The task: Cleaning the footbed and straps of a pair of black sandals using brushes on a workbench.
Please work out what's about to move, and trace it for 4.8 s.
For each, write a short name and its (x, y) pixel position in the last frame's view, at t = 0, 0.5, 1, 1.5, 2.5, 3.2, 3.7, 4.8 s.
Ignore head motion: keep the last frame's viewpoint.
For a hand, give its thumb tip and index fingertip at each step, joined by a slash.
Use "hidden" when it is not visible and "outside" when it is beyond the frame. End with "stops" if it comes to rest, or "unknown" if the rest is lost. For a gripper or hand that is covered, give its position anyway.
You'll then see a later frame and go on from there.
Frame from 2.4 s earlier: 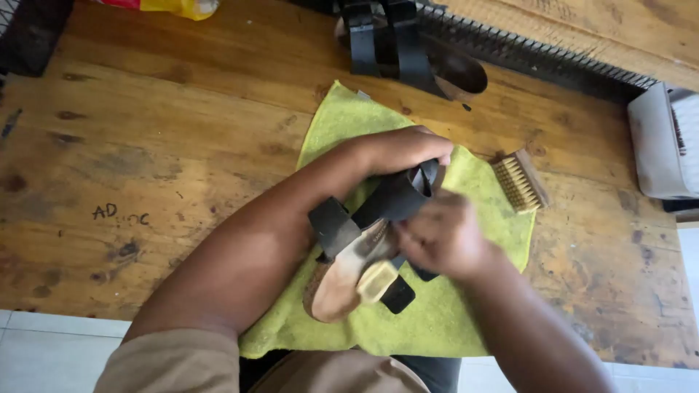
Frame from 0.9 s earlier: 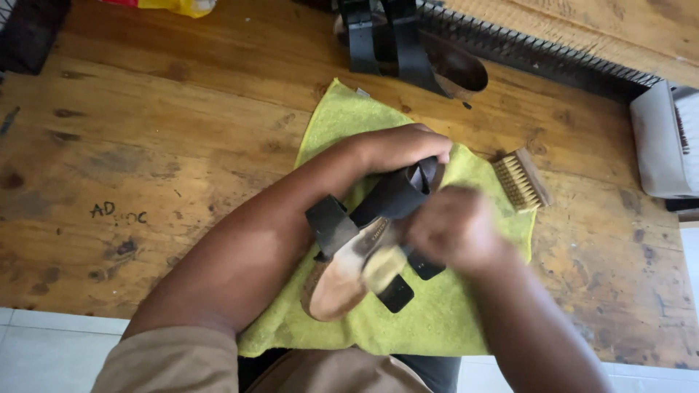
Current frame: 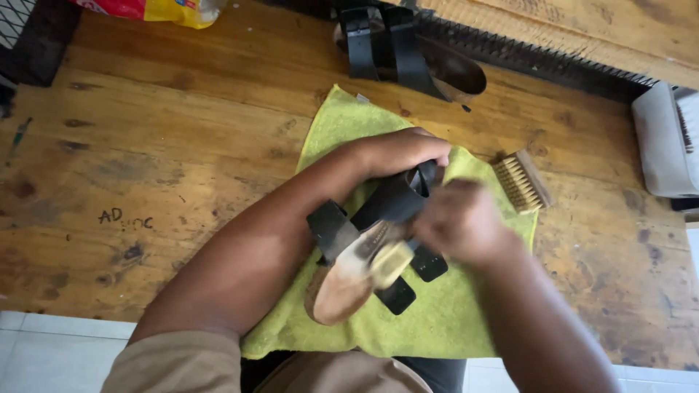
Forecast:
black sandal with cork footbed: (369, 240) (370, 242) (371, 241) (369, 241) (372, 238) (378, 221) stops
small cream brush with black handle: (392, 262) (415, 231) (386, 271) (390, 267) (399, 253) (428, 198) (415, 205) (404, 236)
left hand: (451, 161)/(443, 182) (447, 157)/(436, 174) (449, 161)/(438, 180) (446, 161)/(435, 180) (454, 162)/(442, 183) (439, 142)/(428, 158) (438, 144)/(427, 157) (431, 138)/(425, 149)
right hand: (413, 217)/(438, 230) (437, 191)/(462, 201) (407, 228)/(430, 238) (409, 223)/(433, 235) (426, 215)/(446, 222) (450, 179)/(466, 203) (438, 189)/(462, 203) (427, 217)/(448, 232)

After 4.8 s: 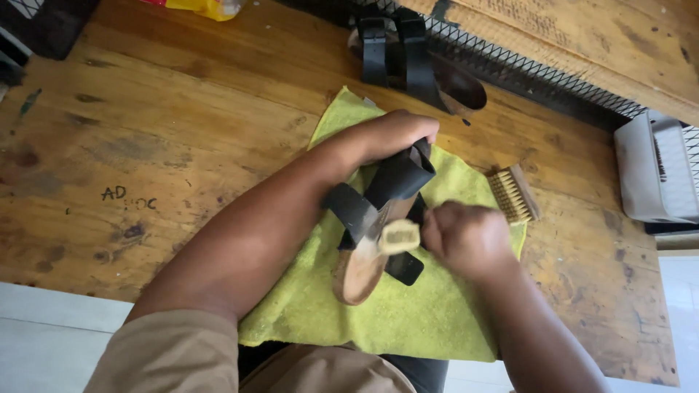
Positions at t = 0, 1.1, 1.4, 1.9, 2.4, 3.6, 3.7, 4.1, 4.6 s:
small cream brush with black handle: (402, 237) (399, 234) (409, 220) (393, 256) (408, 228) (409, 229) (394, 261) (399, 254) (418, 219)
right hand: (425, 220)/(444, 236) (426, 218)/(439, 233) (437, 203)/(453, 223) (418, 229)/(438, 253) (432, 211)/(449, 228) (435, 213)/(450, 229) (418, 231)/(437, 255) (423, 230)/(438, 251) (443, 208)/(453, 222)

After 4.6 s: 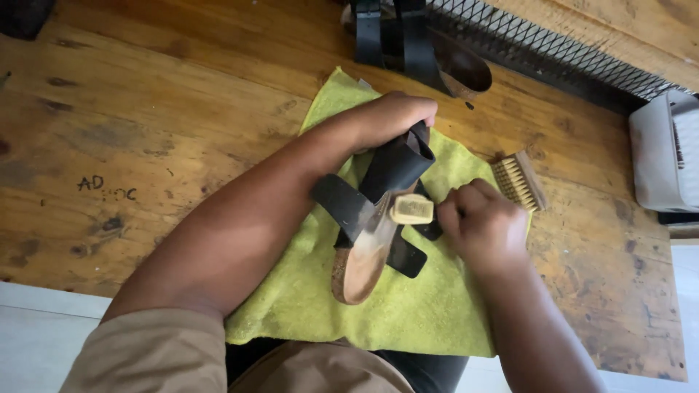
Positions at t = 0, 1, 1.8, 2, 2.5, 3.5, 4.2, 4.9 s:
small cream brush with black handle: (415, 210) (410, 216) (406, 220) (400, 232) (404, 225) (410, 211) stops
right hand: (443, 198)/(453, 212) (438, 201)/(450, 216) (434, 199)/(449, 218) (427, 209)/(444, 229) (432, 206)/(449, 222) (440, 195)/(452, 213) stops

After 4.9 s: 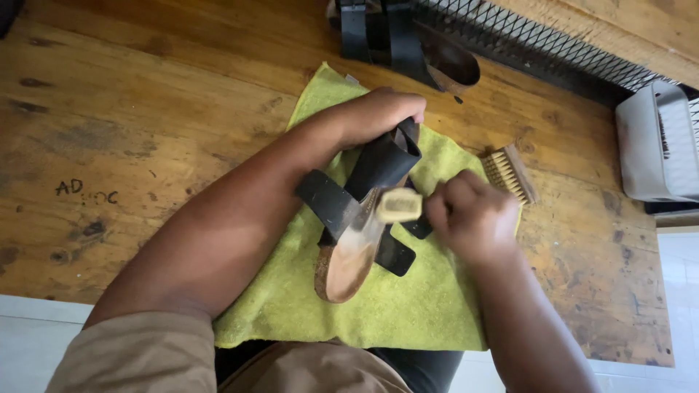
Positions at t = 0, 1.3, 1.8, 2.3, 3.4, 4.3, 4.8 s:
small cream brush with black handle: (402, 205) (394, 214) (394, 213) (384, 245) (443, 210) (490, 203) (500, 165)
right hand: (430, 191)/(443, 206) (423, 195)/(441, 213) (423, 193)/(441, 216) (409, 216)/(429, 239) (465, 187)/(462, 219) (499, 225)/(476, 206) (479, 186)/(490, 173)

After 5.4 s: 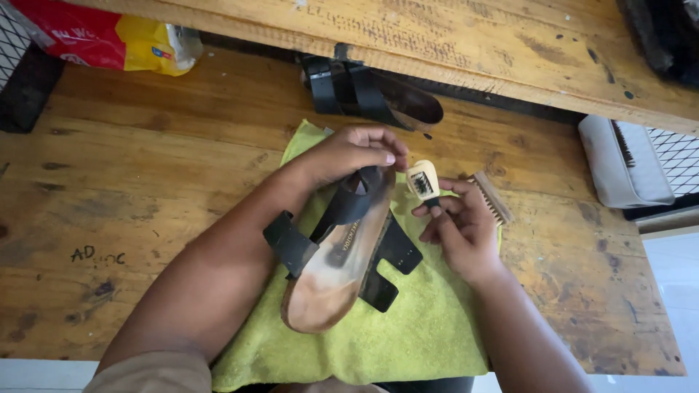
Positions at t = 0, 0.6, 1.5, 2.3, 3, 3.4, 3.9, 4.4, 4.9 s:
black sandal with cork footbed: (344, 245) (343, 247) (345, 245) (344, 243) (343, 242) (349, 244) (362, 249) (382, 248) (344, 225)
small cream brush with black handle: (425, 186) (406, 192) (415, 182) (411, 184) (420, 223) (427, 211) (452, 192) (452, 185) (455, 170)
left hand: (394, 165)/(408, 154) (403, 178)/(404, 167) (397, 157)/(390, 163) (402, 157)/(399, 158) (393, 142)/(389, 163) (392, 127)/(404, 155) (409, 138)/(410, 181) (415, 147)/(411, 189) (360, 101)/(356, 158)
right hand: (435, 213)/(438, 184) (421, 219)/(417, 192) (429, 207)/(431, 182) (423, 207)/(423, 181) (394, 243)/(407, 204) (410, 221)/(415, 222) (442, 204)/(440, 217) (448, 204)/(445, 208) (446, 201)/(443, 188)

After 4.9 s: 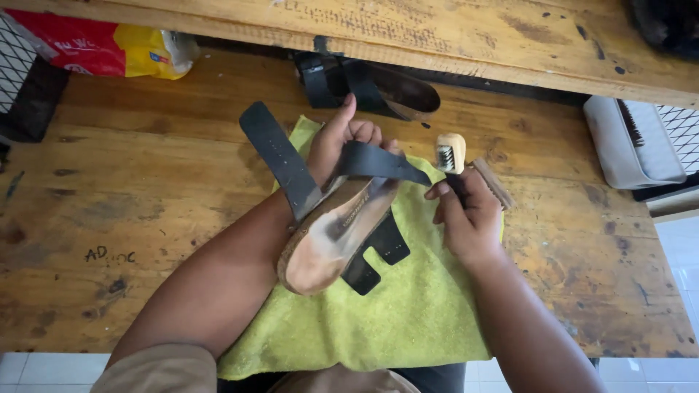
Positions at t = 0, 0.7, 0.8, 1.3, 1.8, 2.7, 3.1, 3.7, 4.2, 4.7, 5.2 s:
small cream brush with black handle: (451, 157) (367, 235) (364, 236) (357, 231) (352, 243) (345, 250) (333, 260) (356, 238) (340, 257) (358, 239) (365, 224)
left hand: (350, 94)/(351, 150) (354, 92)/(346, 137) (356, 91)/(351, 139) (362, 93)/(353, 140) (370, 97)/(354, 144) (374, 97)/(357, 144) stops
right hand: (444, 188)/(440, 176) (391, 229)/(392, 227) (376, 211)/(398, 226) (372, 204)/(385, 218) (367, 216)/(381, 231) (355, 221)/(364, 226) (340, 229)/(363, 236) (371, 206)/(387, 216) (345, 238)/(367, 231) (362, 245)/(377, 221) (370, 233)/(380, 196)

